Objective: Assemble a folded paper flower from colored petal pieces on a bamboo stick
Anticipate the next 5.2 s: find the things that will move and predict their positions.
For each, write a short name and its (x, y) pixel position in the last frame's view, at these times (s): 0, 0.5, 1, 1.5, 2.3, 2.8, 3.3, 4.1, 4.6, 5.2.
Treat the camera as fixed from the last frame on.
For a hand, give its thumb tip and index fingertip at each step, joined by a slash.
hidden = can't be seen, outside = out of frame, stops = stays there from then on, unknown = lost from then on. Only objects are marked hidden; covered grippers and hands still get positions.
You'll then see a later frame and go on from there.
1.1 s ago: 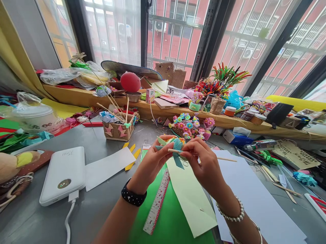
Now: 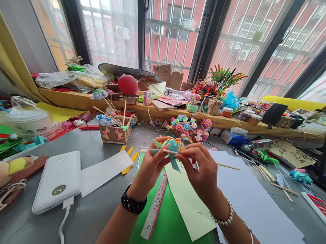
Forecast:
blue, yellow and green folded paper flower: (173, 148) (175, 149) (175, 151) (175, 150) (174, 153) (175, 155) (172, 146) (171, 152) (174, 145) (176, 154)
bamboo stick: (200, 160) (202, 161) (204, 163) (206, 163) (198, 165) (197, 169) (202, 146) (199, 159) (196, 156) (199, 150)
left hand: (169, 145)/(170, 139) (171, 147)/(169, 143) (172, 149)/(172, 145) (170, 147)/(171, 143) (177, 164)/(173, 144) (180, 166)/(175, 149) (173, 155)/(160, 124) (174, 170)/(164, 126) (171, 161)/(163, 129) (173, 167)/(175, 143)
right hand: (181, 154)/(181, 156) (183, 158)/(182, 159) (182, 161)/(181, 162) (181, 162)/(179, 160) (186, 159)/(183, 162) (188, 160)/(184, 163) (183, 153)/(187, 144) (186, 155)/(185, 157) (188, 152)/(185, 155) (180, 164)/(180, 144)

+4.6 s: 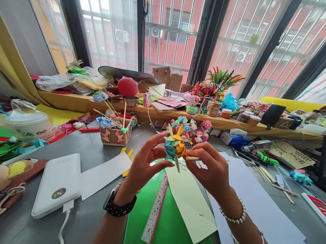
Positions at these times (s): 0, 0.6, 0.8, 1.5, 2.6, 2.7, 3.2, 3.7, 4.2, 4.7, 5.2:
blue, yellow and green folded paper flower: (175, 148) (177, 157) (178, 157) (177, 159) (177, 160) (177, 160) (177, 152) (173, 144) (177, 141) (174, 155) (181, 175)
bamboo stick: (197, 159) (200, 153) (199, 156) (202, 163) (204, 166) (204, 166) (206, 160) (207, 155) (207, 147) (205, 154) (203, 167)
left hand: (172, 164)/(164, 132) (174, 170)/(176, 146) (174, 168)/(176, 145) (174, 172)/(177, 149) (177, 172)/(178, 151) (177, 172)/(178, 151) (175, 164)/(175, 144) (164, 144)/(169, 138) (174, 155)/(173, 147) (172, 152)/(174, 151) (181, 166)/(184, 168)
right hand: (188, 155)/(186, 157) (181, 166)/(181, 146) (182, 168)/(180, 147) (183, 166)/(179, 150) (184, 165)/(179, 153) (185, 164)/(180, 153) (185, 161)/(182, 144) (190, 154)/(187, 154) (190, 148)/(189, 155) (185, 158)/(186, 161) (185, 167)/(179, 164)

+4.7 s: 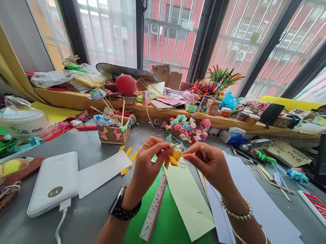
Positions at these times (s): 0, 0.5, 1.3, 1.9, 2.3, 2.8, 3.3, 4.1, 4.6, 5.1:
blue, yellow and green folded paper flower: (173, 153) (179, 173) (181, 161) (179, 160) (176, 162) (180, 167) (182, 171) (183, 173) (183, 174) (183, 186)
bamboo stick: (204, 152) (202, 165) (199, 152) (201, 160) (199, 163) (200, 159) (203, 158) (203, 159) (202, 159) (198, 162)
left hand: (170, 150)/(173, 149) (179, 164)/(183, 166) (180, 157)/(179, 152) (177, 157)/(177, 152) (177, 159)/(176, 155) (179, 163)/(178, 161) (180, 167)/(180, 165) (179, 170)/(179, 165) (179, 170)/(179, 166) (182, 179)/(181, 175)
right hand: (183, 156)/(185, 160) (184, 165)/(178, 162) (184, 155)/(183, 152) (184, 158)/(181, 153) (181, 161)/(178, 156) (182, 160)/(181, 156) (183, 163)/(186, 160) (182, 166)/(185, 161) (182, 165)/(184, 160) (183, 176)/(186, 173)

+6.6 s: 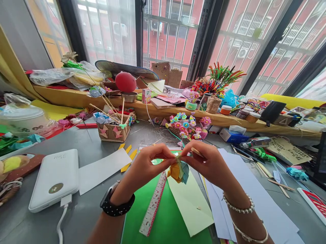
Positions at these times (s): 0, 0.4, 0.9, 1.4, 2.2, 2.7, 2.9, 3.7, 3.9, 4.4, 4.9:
blue, yellow and green folded paper flower: (179, 169) (179, 169) (180, 165) (177, 164) (176, 162) (175, 163) (177, 162) (178, 151) (178, 153) stops
bamboo stick: (198, 153) (197, 153) (197, 154) (197, 155) (196, 155) (193, 165) (194, 158) (207, 152) (205, 148) (200, 151) (202, 154)
left hand: (176, 161)/(173, 162) (177, 160)/(175, 161) (175, 160)/(174, 160) (173, 156)/(174, 158) (173, 154)/(173, 155) (170, 155)/(172, 154) (171, 155)/(174, 155) (180, 158)/(176, 138) (182, 162)/(183, 146) (182, 162)/(181, 147) (183, 161)/(182, 149)
right hand: (181, 158)/(182, 160) (182, 157)/(181, 159) (183, 154)/(180, 157) (183, 156)/(181, 156) (183, 153)/(181, 155) (181, 157)/(178, 159) (182, 156)/(179, 157) (191, 149)/(190, 151) (189, 148)/(187, 142) (189, 151)/(182, 149) (190, 152)/(178, 146)

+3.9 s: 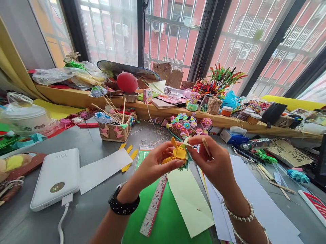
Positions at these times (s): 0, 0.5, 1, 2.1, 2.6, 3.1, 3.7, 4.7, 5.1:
blue, yellow and green folded paper flower: (180, 153) (179, 155) (179, 155) (177, 163) (175, 159) (175, 158) (176, 146) (181, 144) (176, 147)
bamboo stick: (207, 148) (201, 152) (203, 155) (205, 169) (206, 169) (207, 169) (207, 149) (206, 152) (200, 164)
left hand: (184, 162)/(184, 147) (184, 163)/(182, 148) (185, 162)/(183, 150) (174, 153)/(175, 155) (172, 148)/(172, 154) (173, 148)/(171, 153) (167, 147)/(169, 146) (172, 157)/(172, 146) (179, 160)/(173, 131)
right hand: (190, 149)/(189, 143) (190, 152)/(183, 149) (192, 153)/(180, 147) (186, 160)/(183, 161) (187, 161)/(184, 163) (188, 162)/(184, 164) (189, 149)/(187, 152) (187, 151)/(189, 155) (185, 159)/(182, 162)

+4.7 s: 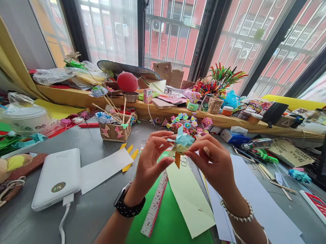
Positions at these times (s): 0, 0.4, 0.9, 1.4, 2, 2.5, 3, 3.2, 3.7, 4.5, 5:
blue, yellow and green folded paper flower: (182, 144) (177, 147) (169, 144) (169, 141) (176, 145) (183, 139) (179, 147) (178, 147) (176, 148) (177, 146) (176, 145)
bamboo stick: (207, 152) (201, 164) (204, 140) (195, 155) (198, 160) (205, 154) (207, 154) (207, 154) (207, 156) (201, 159) (201, 156)
left hand: (173, 157)/(173, 146) (180, 160)/(174, 131) (172, 159)/(165, 133) (168, 152)/(166, 133) (178, 155)/(172, 137) (175, 156)/(169, 134) (176, 156)/(176, 154) (176, 156)/(177, 155) stops
right hand: (188, 151)/(190, 155) (186, 159)/(183, 162) (199, 145)/(187, 138) (190, 157)/(192, 156) (182, 159)/(183, 156) (190, 150)/(186, 152) (183, 154)/(181, 156) stops

